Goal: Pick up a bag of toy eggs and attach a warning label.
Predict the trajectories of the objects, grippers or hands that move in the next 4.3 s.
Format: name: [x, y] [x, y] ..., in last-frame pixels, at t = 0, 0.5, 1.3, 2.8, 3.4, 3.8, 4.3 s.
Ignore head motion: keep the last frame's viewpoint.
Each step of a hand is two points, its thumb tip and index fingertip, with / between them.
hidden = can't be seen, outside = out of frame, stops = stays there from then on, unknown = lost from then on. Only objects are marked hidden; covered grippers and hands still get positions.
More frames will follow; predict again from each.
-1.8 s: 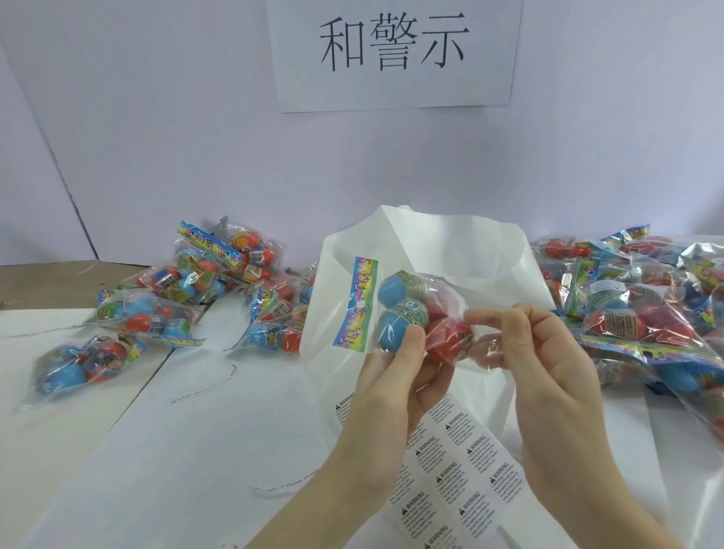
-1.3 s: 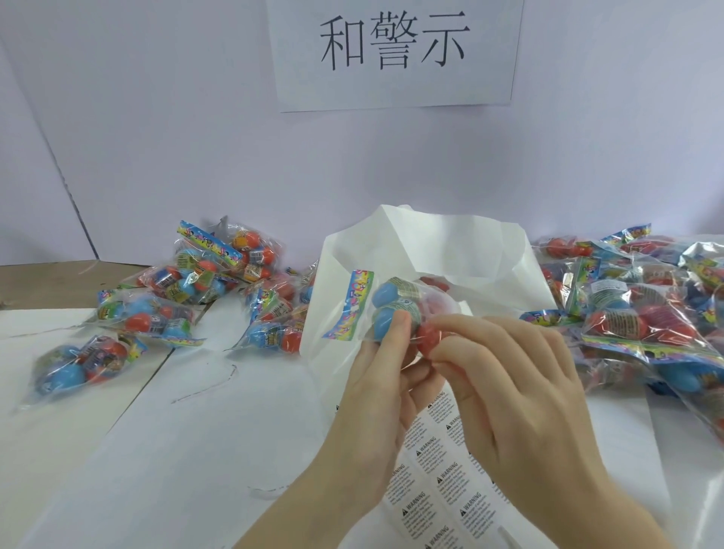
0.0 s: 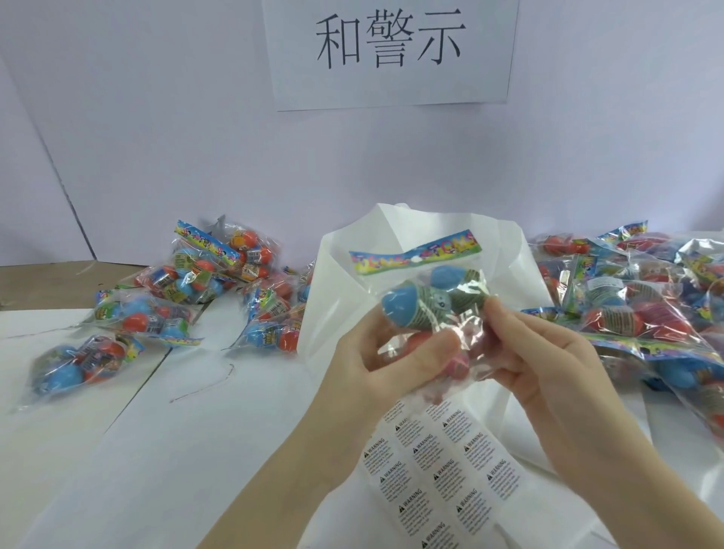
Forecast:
bag of two blue and two red toy eggs: [432, 315] [457, 314] [454, 302] [442, 328] [454, 332] [452, 348] [438, 316]
left hand: [474, 348]/[468, 312] [433, 326]/[464, 343] [415, 320]/[445, 334] [452, 357]/[466, 345] [487, 367]/[483, 348] [461, 363]/[466, 369] [489, 362]/[476, 307]
right hand: [492, 312]/[455, 345] [502, 308]/[448, 313] [525, 311]/[490, 317] [419, 379]/[462, 274] [473, 394]/[450, 366] [454, 334]/[431, 333] [447, 358]/[443, 292]

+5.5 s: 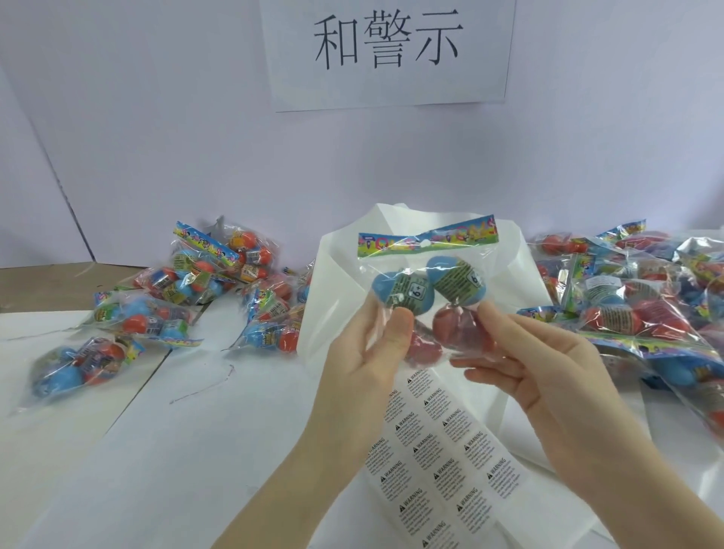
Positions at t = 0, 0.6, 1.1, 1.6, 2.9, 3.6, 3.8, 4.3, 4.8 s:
bag of two blue and two red toy eggs: [430, 294] [357, 289] [311, 279] [292, 309] [341, 269] [367, 282] [366, 283] [379, 293] [372, 297]
long sheet of warning labels: [439, 462] [439, 462] [439, 462] [439, 462] [487, 404] [453, 452] [449, 453] [458, 471] [456, 474]
small white warning label: hidden hidden hidden hidden [484, 324] [434, 356] [431, 362] [435, 380] hidden
left hand: [412, 307]/[426, 287] [386, 314]/[380, 298] [340, 290]/[334, 271] [321, 304]/[309, 302] [342, 299]/[366, 285] [390, 311]/[416, 287] [379, 307]/[410, 288] [396, 311]/[424, 301] [390, 312]/[413, 297]
right hand: [489, 318]/[454, 320] [443, 350]/[440, 334] [415, 388]/[421, 340] [374, 418]/[391, 361] [516, 305]/[497, 290] [430, 357]/[423, 335] [433, 359]/[415, 343] [439, 367]/[426, 370] [438, 371]/[440, 378]

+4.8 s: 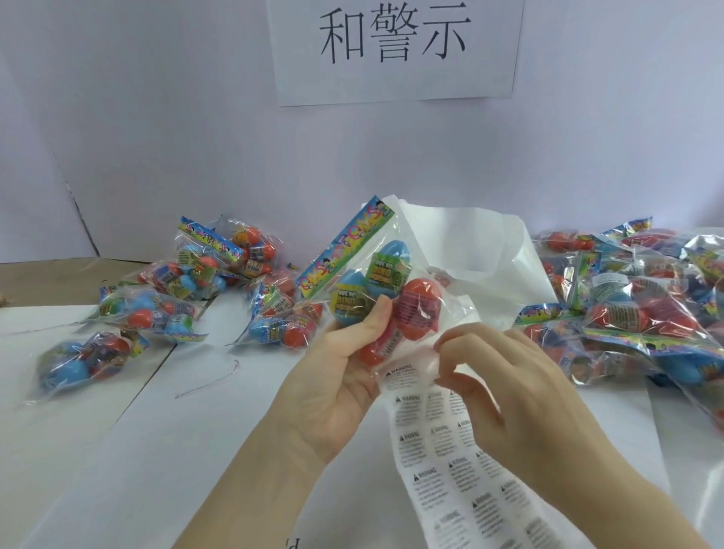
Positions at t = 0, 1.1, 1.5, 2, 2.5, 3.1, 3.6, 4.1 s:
bag of two blue and two red toy eggs: [379, 292] [410, 303] [412, 307] [412, 305] [408, 304] [408, 306] [417, 300] [412, 299]
long sheet of warning labels: [464, 470] [451, 443] stops
small white warning label: hidden [492, 335] [470, 341] [457, 350] [468, 329] [462, 344] [459, 341] [458, 337]
left hand: [398, 307]/[420, 293] [442, 329]/[433, 307] [438, 319]/[436, 306] [456, 319]/[437, 301] [418, 299]/[435, 299] [455, 339]/[433, 302] [480, 340]/[441, 309] [449, 337]/[441, 312]
right hand: [444, 367]/[447, 374] [468, 347]/[480, 320] [451, 351]/[451, 316] [441, 357]/[438, 319] [450, 352]/[466, 302] [449, 357]/[445, 319] [475, 327]/[432, 325] [469, 324]/[433, 317]

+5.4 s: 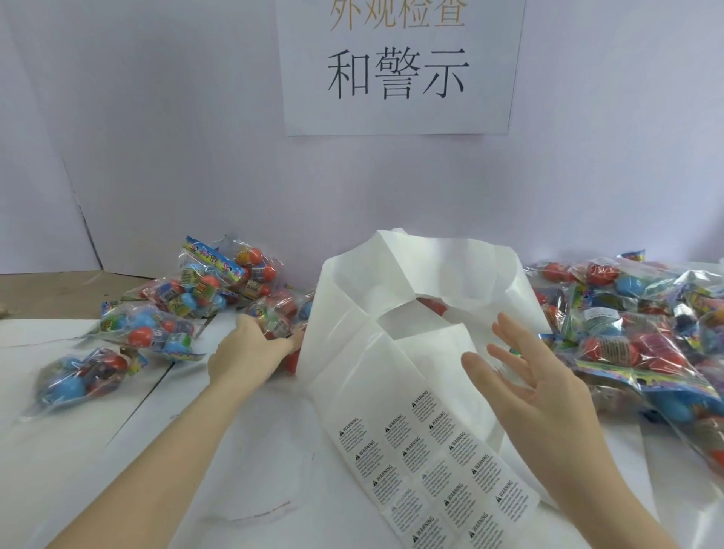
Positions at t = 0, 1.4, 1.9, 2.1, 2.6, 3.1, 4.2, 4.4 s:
bag of one blue and three red toy eggs: [279, 314] [439, 335] [436, 345] [448, 335] [396, 316] [410, 327] [394, 332] [398, 331]
bag of blue and red toy eggs: [285, 357] [289, 381] stops
left hand: [304, 328]/[257, 325] [479, 365]/[407, 254] [458, 375]/[451, 367] [474, 356]/[427, 347] [457, 351]/[448, 334] [451, 363]/[446, 368] [425, 338]/[419, 330] [433, 337]/[444, 348]
right hand: [464, 355]/[490, 302] [468, 365]/[430, 324] [460, 383]/[431, 337] [464, 365]/[463, 329] [455, 370]/[450, 318] [483, 353]/[472, 322] [444, 358]/[462, 318] [419, 379]/[423, 371]

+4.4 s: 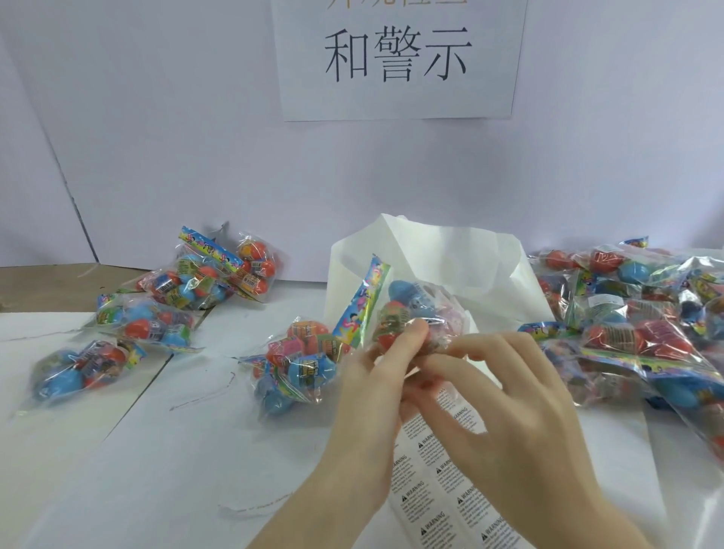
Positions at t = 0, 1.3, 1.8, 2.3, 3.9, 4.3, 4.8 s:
bag of one blue and three red toy eggs: [402, 319] [412, 328] [419, 328] [419, 334] [433, 318] [452, 306] [443, 312]
left hand: [436, 324]/[448, 336] [445, 355]/[465, 348] [442, 353]/[463, 348] [465, 368]/[482, 354] [456, 340]/[444, 320] [441, 337]/[450, 328] [406, 319]/[440, 334]
right hand: [422, 368]/[426, 359] [508, 331]/[486, 343] [527, 324]/[509, 334] [554, 315]/[521, 328] [480, 351]/[449, 337] [509, 335]/[465, 339] [513, 349]/[463, 334]

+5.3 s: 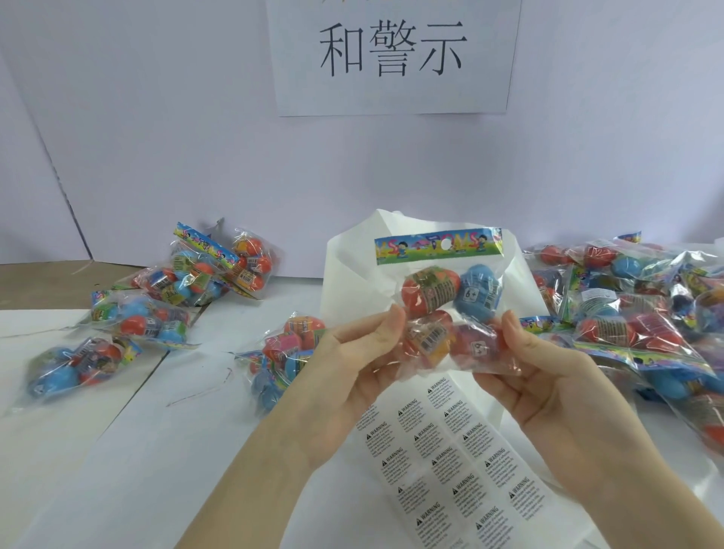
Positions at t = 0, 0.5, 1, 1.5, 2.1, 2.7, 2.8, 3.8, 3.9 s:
bag of one blue and three red toy eggs: [448, 306] [467, 295] [416, 296] [454, 307] [467, 308] [466, 318] [470, 317] [337, 274] [338, 271]
long sheet of warning labels: [449, 463] [449, 463] [449, 463] [449, 463] [449, 463] [449, 463] [449, 463] [461, 445] [467, 420]
left hand: [427, 312]/[442, 319] [391, 298]/[412, 323] [457, 329]/[449, 320] [431, 292]/[448, 319] [433, 327]/[454, 345] [460, 346]/[462, 347] [461, 348]/[467, 344] [339, 280]/[358, 270] [340, 276]/[364, 266]
right hand: [502, 327]/[474, 335] [519, 314]/[494, 315] [422, 369]/[420, 341] [485, 343]/[454, 335] [501, 330]/[458, 341] [501, 391]/[463, 351] [507, 403]/[456, 344] [445, 370]/[445, 333] [460, 348]/[465, 311]

